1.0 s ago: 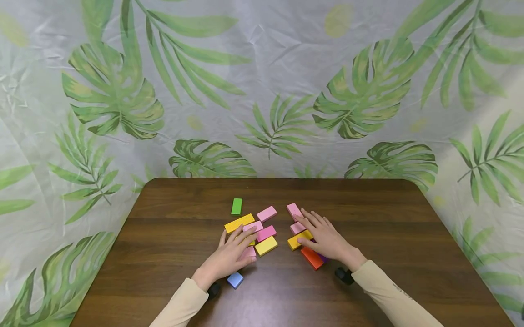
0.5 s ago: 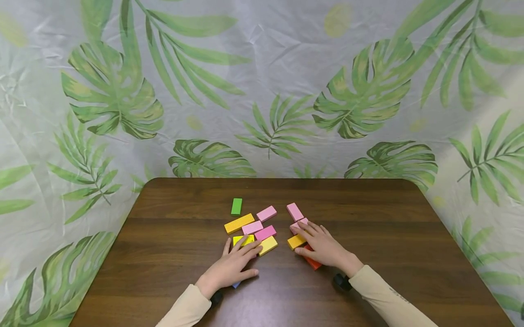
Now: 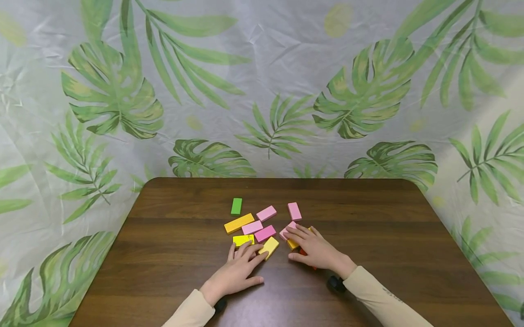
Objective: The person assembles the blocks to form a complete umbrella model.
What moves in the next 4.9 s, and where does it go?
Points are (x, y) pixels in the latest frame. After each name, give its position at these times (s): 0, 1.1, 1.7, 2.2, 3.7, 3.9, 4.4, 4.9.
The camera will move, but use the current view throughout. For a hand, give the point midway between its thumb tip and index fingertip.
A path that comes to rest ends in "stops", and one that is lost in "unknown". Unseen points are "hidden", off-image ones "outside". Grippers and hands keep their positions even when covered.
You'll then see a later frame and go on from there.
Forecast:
pale yellow block: (269, 247) (272, 251) (275, 256) (276, 256) (278, 259) stops
light pink block: (288, 231) (278, 232) (276, 234) stops
left hand: (270, 264) (279, 270) (278, 274) (280, 275) (281, 277) (280, 271) (279, 259) (278, 258)
right hand: (290, 243) (283, 244) (281, 248) (281, 248) (283, 248) (283, 240) (279, 218) (280, 221)

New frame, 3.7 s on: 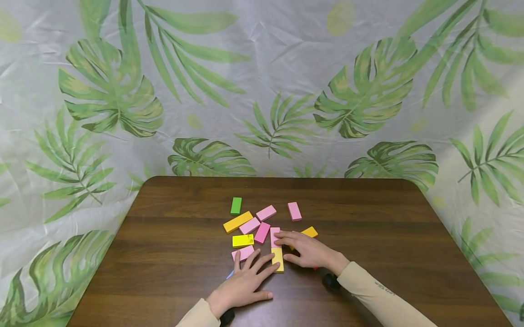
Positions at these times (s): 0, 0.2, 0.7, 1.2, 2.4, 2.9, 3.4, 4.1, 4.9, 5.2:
light pink block: (266, 213) (266, 213) (266, 213) (267, 213) (273, 218) (275, 219) (275, 219) (275, 219) hidden hidden
left hand: (281, 277) (280, 271) (279, 259) (278, 258) unknown
right hand: (283, 248) (283, 240) (279, 218) (280, 220) (281, 228) (282, 232) (282, 232) (289, 225) (302, 224) (305, 225)

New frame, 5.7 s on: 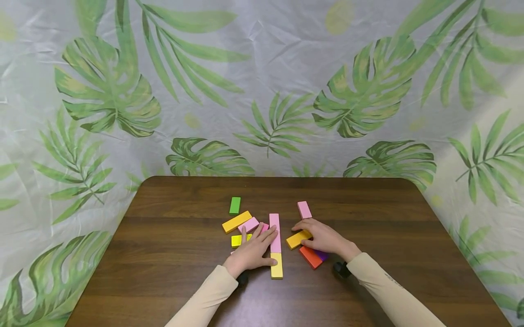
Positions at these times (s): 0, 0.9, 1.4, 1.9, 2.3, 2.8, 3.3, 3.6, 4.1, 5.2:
long orange-yellow block: (300, 238) (296, 230) (290, 218) (287, 211) stops
right hand: (300, 235) (297, 229) (291, 218) (288, 210) (287, 209) (287, 211) stops

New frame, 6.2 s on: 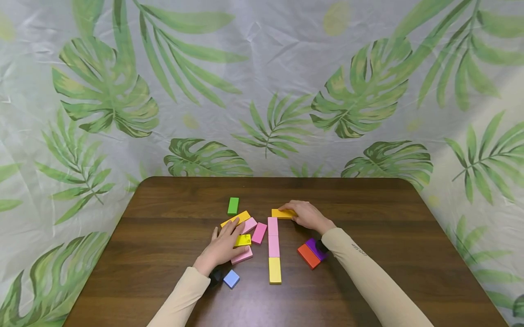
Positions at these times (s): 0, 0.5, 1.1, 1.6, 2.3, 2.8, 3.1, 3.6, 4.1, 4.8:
long orange-yellow block: (236, 220) (243, 215) (251, 211) (255, 212) stops
left hand: (250, 234) (257, 228) (264, 223) (268, 223) (270, 223) (269, 224) (269, 224) (269, 224) (270, 224) (281, 228)
right hand: (289, 212) (289, 212) (289, 212) (289, 212) (290, 212) (290, 212) (290, 212) (290, 212) (290, 212) (301, 208)

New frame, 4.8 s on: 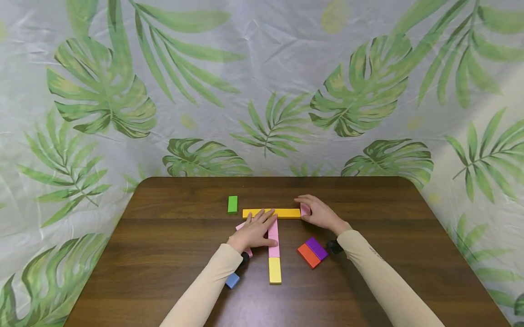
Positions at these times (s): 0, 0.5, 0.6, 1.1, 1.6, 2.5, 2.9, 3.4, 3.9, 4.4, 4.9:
purple block: (317, 249) (317, 249) (317, 249) (317, 249) (317, 249) (317, 249) (317, 249) (318, 250) (319, 247) (316, 239) (314, 221)
right hand: (301, 207) (307, 207) (307, 207) (306, 205) (305, 205) (308, 214) (309, 236) (314, 250) (317, 244) (315, 237) (313, 219)

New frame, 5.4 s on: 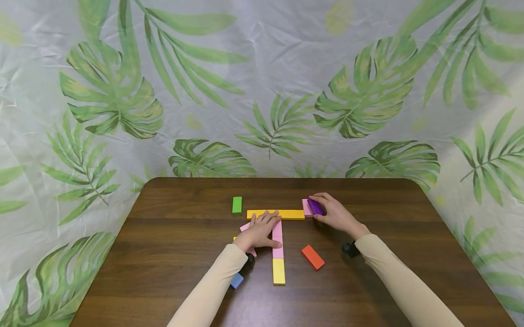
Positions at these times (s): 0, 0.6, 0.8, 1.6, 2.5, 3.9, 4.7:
purple block: (316, 207) (309, 198) (308, 196) (302, 191) stops
right hand: (314, 205) (308, 196) (307, 194) (302, 189) (298, 191) (303, 199) (304, 200)

